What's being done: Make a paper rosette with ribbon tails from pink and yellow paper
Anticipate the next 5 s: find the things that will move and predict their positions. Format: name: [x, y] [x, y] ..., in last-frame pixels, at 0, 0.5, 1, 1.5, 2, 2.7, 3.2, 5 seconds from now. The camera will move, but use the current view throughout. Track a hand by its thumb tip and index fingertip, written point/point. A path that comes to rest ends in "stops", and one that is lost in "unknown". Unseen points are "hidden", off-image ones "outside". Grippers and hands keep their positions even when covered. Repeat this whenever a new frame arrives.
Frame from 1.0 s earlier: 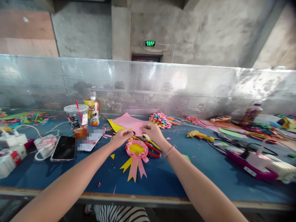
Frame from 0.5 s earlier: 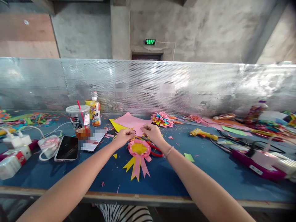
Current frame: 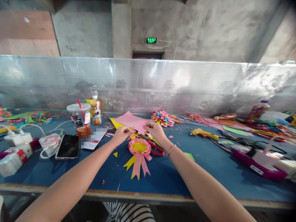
red-handled scissors: [155, 148] [155, 148] [155, 148] [154, 132] [141, 134] stops
small pink paper piece: [140, 129] [136, 129] [122, 122] [121, 121] [122, 121] [123, 121] [123, 121] [130, 127]
left hand: [132, 132]/[131, 134] [134, 132]/[131, 135] [127, 125]/[125, 126] [126, 124]/[124, 125] [128, 124]/[125, 125] [129, 125]/[127, 125] [128, 124]/[127, 126] [134, 130]/[132, 133]
right hand: [144, 126]/[144, 128] [144, 131]/[143, 130] [158, 148]/[158, 147] [149, 132]/[154, 132] [138, 135]/[142, 134] [138, 134]/[143, 136] [137, 136]/[141, 136] [137, 137]/[141, 138]

